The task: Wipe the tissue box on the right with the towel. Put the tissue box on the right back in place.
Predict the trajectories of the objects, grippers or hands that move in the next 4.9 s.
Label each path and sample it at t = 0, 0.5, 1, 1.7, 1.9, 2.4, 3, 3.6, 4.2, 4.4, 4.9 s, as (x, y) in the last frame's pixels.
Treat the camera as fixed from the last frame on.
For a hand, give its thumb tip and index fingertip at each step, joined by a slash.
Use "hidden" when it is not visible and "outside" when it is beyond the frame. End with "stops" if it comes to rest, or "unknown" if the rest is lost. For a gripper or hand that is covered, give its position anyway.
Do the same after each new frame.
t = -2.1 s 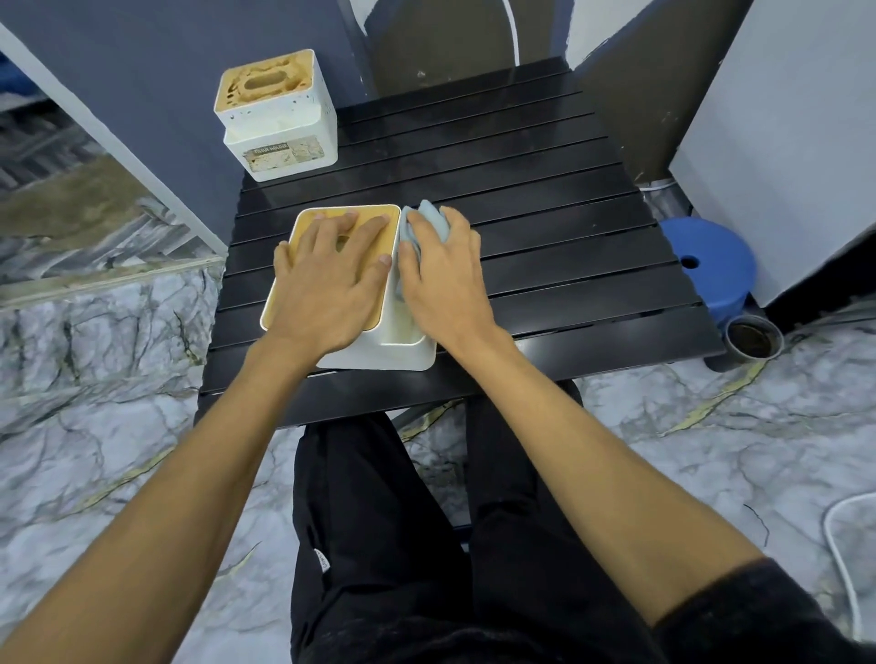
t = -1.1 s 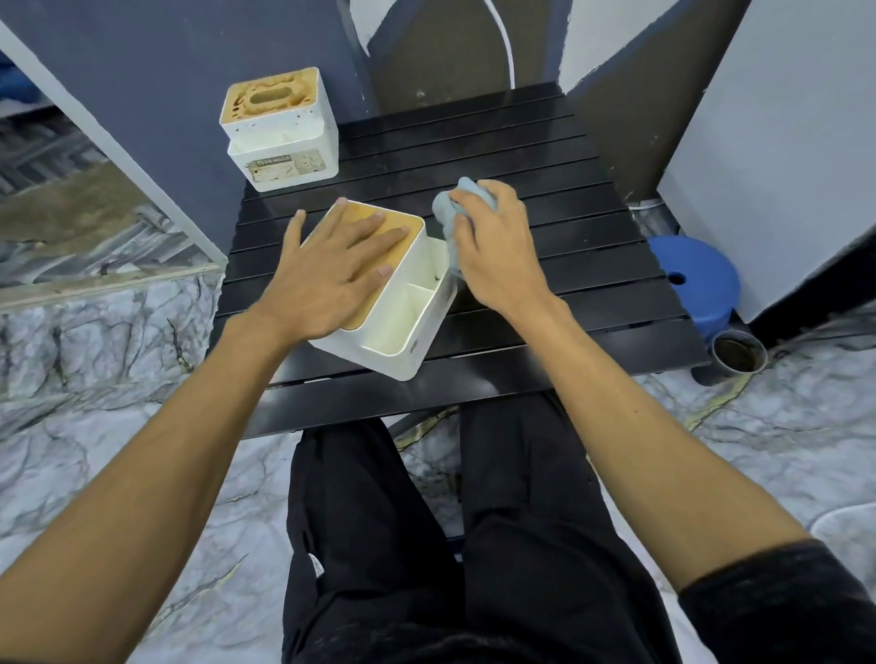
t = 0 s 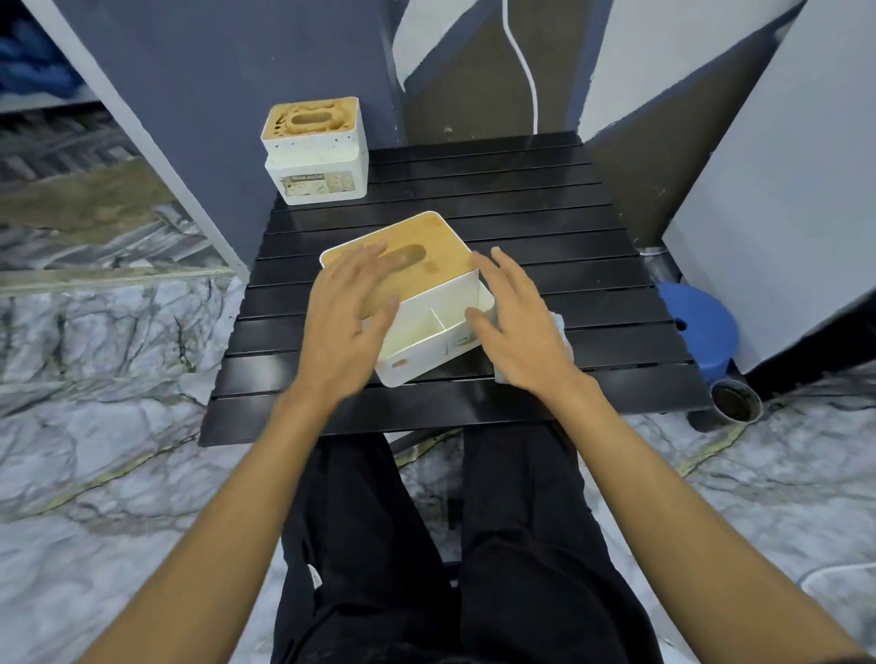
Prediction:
white tissue box with wooden lid: (409, 293) (404, 292) (420, 255) (516, 169) (531, 154) (546, 138) stops
left hand: (393, 291)/(411, 262) (411, 338)/(393, 287) (405, 294)/(382, 243) (495, 194)/(479, 153) (510, 178)/(495, 140) (527, 157)/(511, 120) (531, 150)/(515, 114) (524, 148)/(507, 111) (440, 156)/(433, 127) (375, 151)/(366, 124) (299, 160)/(270, 123)
right hand: (471, 306)/(479, 251) (426, 332)/(447, 262) (444, 287)/(462, 228) (537, 190)/(554, 148) (553, 172)/(572, 133) (572, 152)/(589, 114) (574, 145)/(591, 107) (577, 142)/(594, 105) (485, 149)/(485, 119) (419, 156)/(420, 122) (324, 155)/(331, 113)

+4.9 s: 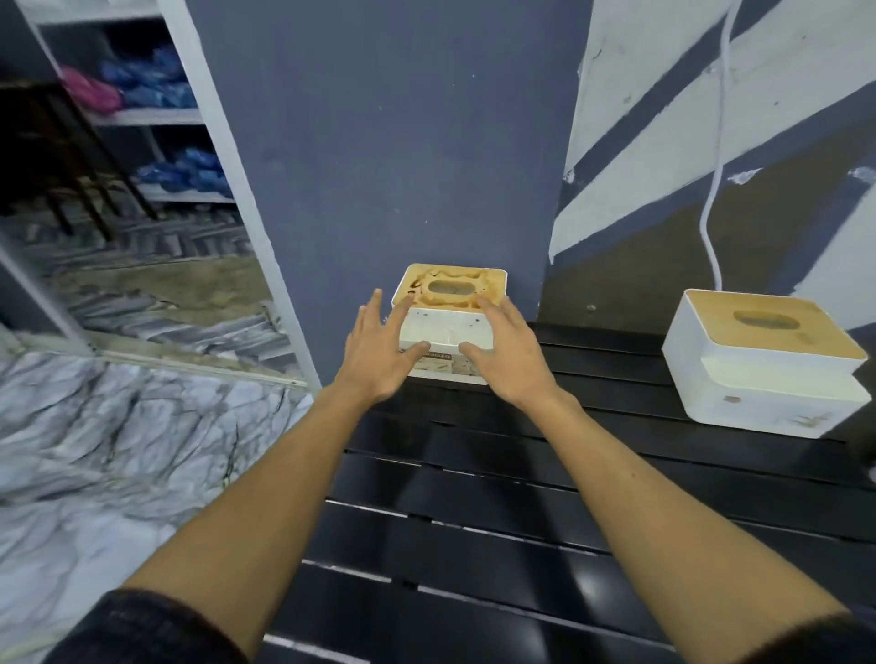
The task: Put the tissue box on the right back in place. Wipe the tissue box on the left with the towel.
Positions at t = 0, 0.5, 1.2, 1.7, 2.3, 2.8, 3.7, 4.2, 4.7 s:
white tissue box with wooden lid: (449, 322) (450, 328) (472, 428) (516, 592) outside outside outside (596, 647) (598, 651)
light blue towel: outside outside outside outside outside outside outside (712, 647) outside
left hand: (428, 338)/(406, 291) (429, 356)/(412, 309) (431, 474)/(422, 415) outside/(452, 601) outside outside outside (570, 576)/(508, 499) (574, 592)/(514, 509)
right hand: (461, 342)/(480, 294) (475, 361)/(489, 312) (515, 490)/(530, 424) outside/(610, 624) outside outside outside outside/(723, 645) outside

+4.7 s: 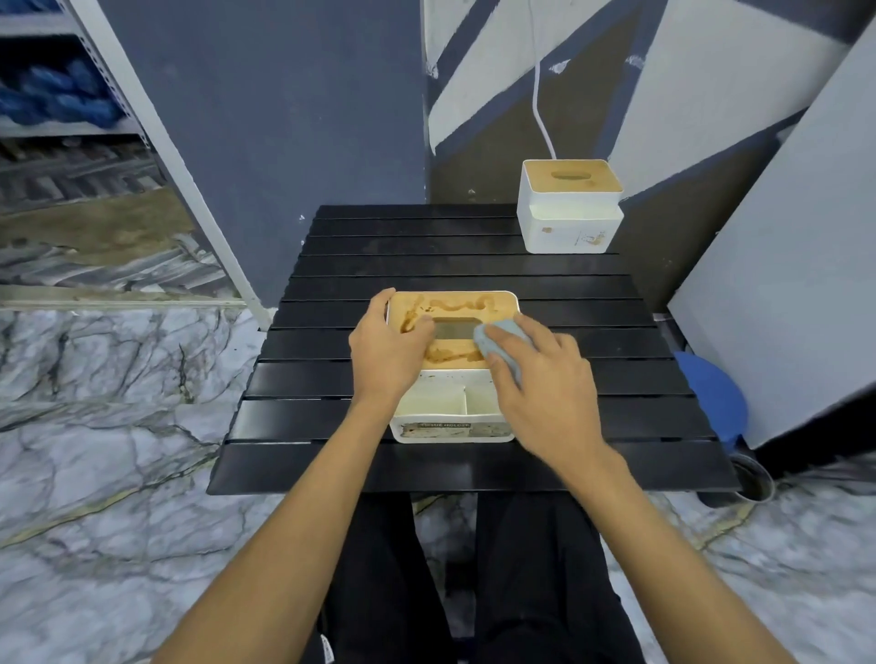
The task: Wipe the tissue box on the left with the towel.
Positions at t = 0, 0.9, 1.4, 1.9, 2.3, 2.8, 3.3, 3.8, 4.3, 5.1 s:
white tissue box with wooden lid: (453, 364) (452, 364) (452, 363) (452, 363) (454, 364) (456, 365) (455, 363) (457, 364) (435, 371) (452, 367)
light blue towel: (498, 344) (493, 337) (490, 335) (489, 335) (488, 308) (489, 307) (486, 311) (486, 293) (498, 321) (487, 347)
left hand: (425, 314)/(393, 287) (420, 315)/(389, 286) (423, 313)/(390, 285) (422, 313)/(390, 285) (422, 311)/(391, 285) (423, 312)/(394, 284) (422, 312)/(393, 284) (426, 310)/(396, 282) (442, 322)/(392, 297) (451, 315)/(416, 289)
right hand: (495, 353)/(487, 328) (495, 343)/(488, 315) (491, 344)/(487, 315) (492, 342)/(492, 317) (483, 320)/(489, 293) (491, 317)/(489, 292) (488, 321)/(489, 296) (491, 301)/(490, 276) (497, 335)/(512, 304) (490, 364)/(490, 335)

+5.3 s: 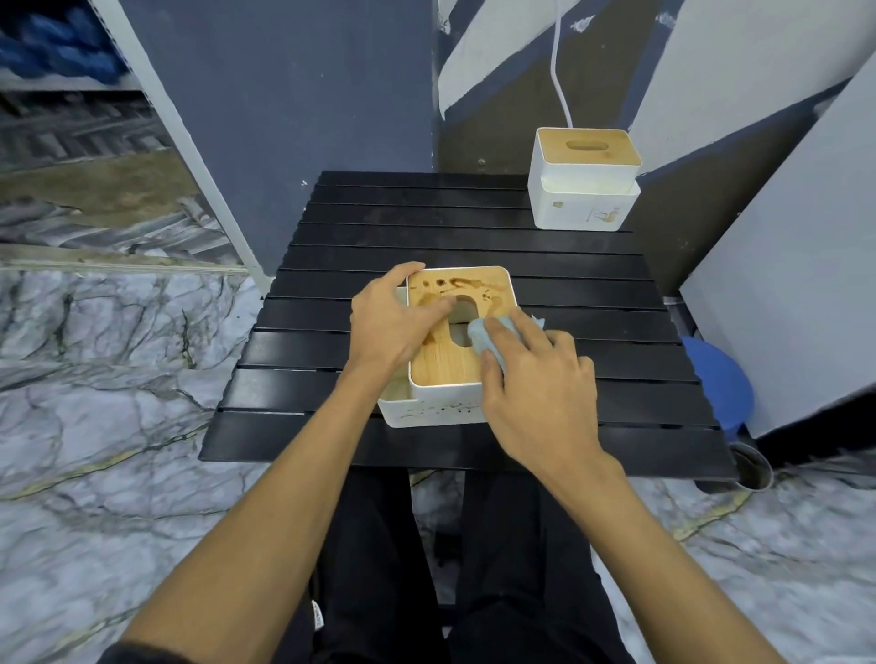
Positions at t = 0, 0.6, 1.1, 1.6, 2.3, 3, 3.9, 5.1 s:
white tissue box with wooden lid: (452, 345) (450, 347) (453, 349) (454, 350) (454, 350) (456, 354) (457, 355) (458, 362)
light blue towel: (489, 335) (482, 304) (483, 299) (486, 297) (489, 313) (489, 298) (491, 309) (496, 293)
left hand: (451, 292)/(423, 265) (453, 295)/(429, 265) (452, 298)/(431, 266) (453, 296)/(433, 266) (456, 296)/(435, 267) (459, 300)/(439, 268) (462, 303)/(440, 269) (463, 309)/(450, 275)
right hand: (491, 352)/(492, 319) (485, 313)/(487, 285) (487, 309)/(489, 281) (490, 303)/(492, 285) (490, 331)/(491, 300) (494, 315)/(493, 284) (498, 325)/(495, 294) (498, 312)/(498, 277)

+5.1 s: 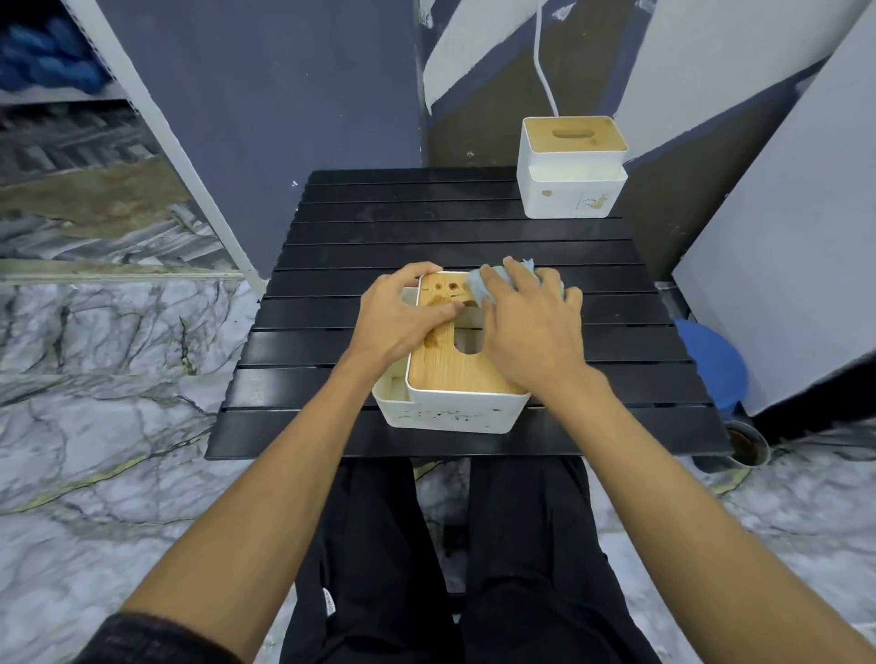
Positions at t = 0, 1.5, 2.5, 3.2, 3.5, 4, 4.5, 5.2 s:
light blue towel: (489, 281) (489, 307) (484, 290) (488, 309) (480, 282) (482, 284) (481, 283) (484, 307)
left hand: (457, 298)/(443, 266) (442, 304)/(430, 270) (434, 303)/(429, 275) stops
right hand: (492, 299)/(490, 265) (496, 327)/(494, 294) (489, 304)/(489, 271) (482, 323)/(484, 294) (484, 294)/(483, 261) (485, 294)/(484, 265) (484, 295)/(484, 266) (487, 323)/(485, 288)

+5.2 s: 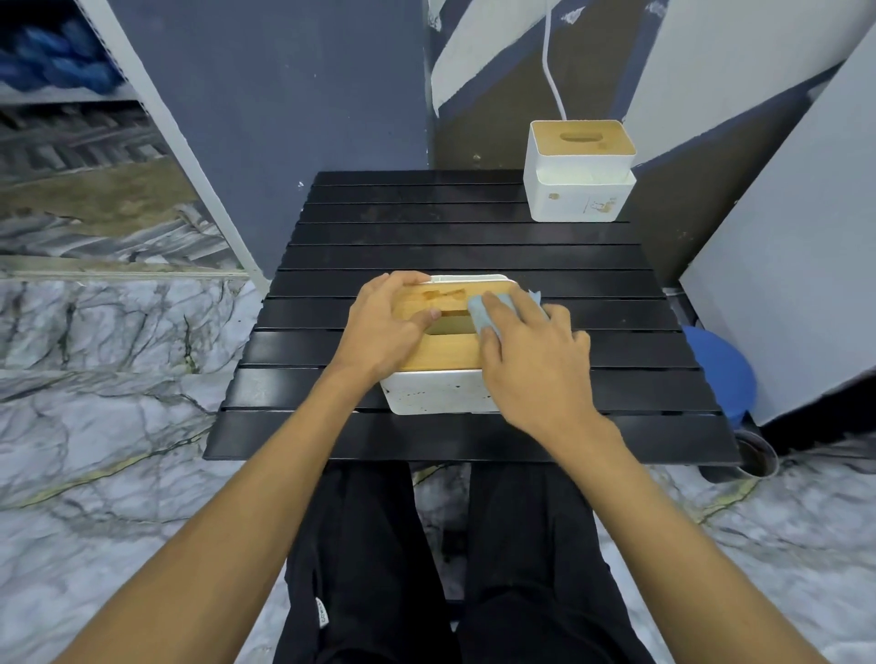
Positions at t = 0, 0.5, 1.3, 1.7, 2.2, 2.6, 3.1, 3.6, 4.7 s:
light blue towel: (489, 311) (486, 300) (484, 295) (486, 321) (487, 301) (492, 324) (471, 337) (467, 312) (468, 286)
left hand: (435, 306)/(430, 275) (435, 306)/(429, 275) (434, 305)/(427, 274) (434, 305)/(426, 273) (435, 305)/(444, 264) (425, 296)/(394, 266) (436, 294)/(428, 262) stops
right hand: (491, 327)/(490, 291) (487, 316)/(489, 284) (486, 311)/(485, 279) (490, 335)/(486, 300) (496, 310)/(485, 278) (487, 340)/(498, 302) (477, 355)/(474, 324) (471, 326)/(468, 298) (469, 300)/(471, 269)

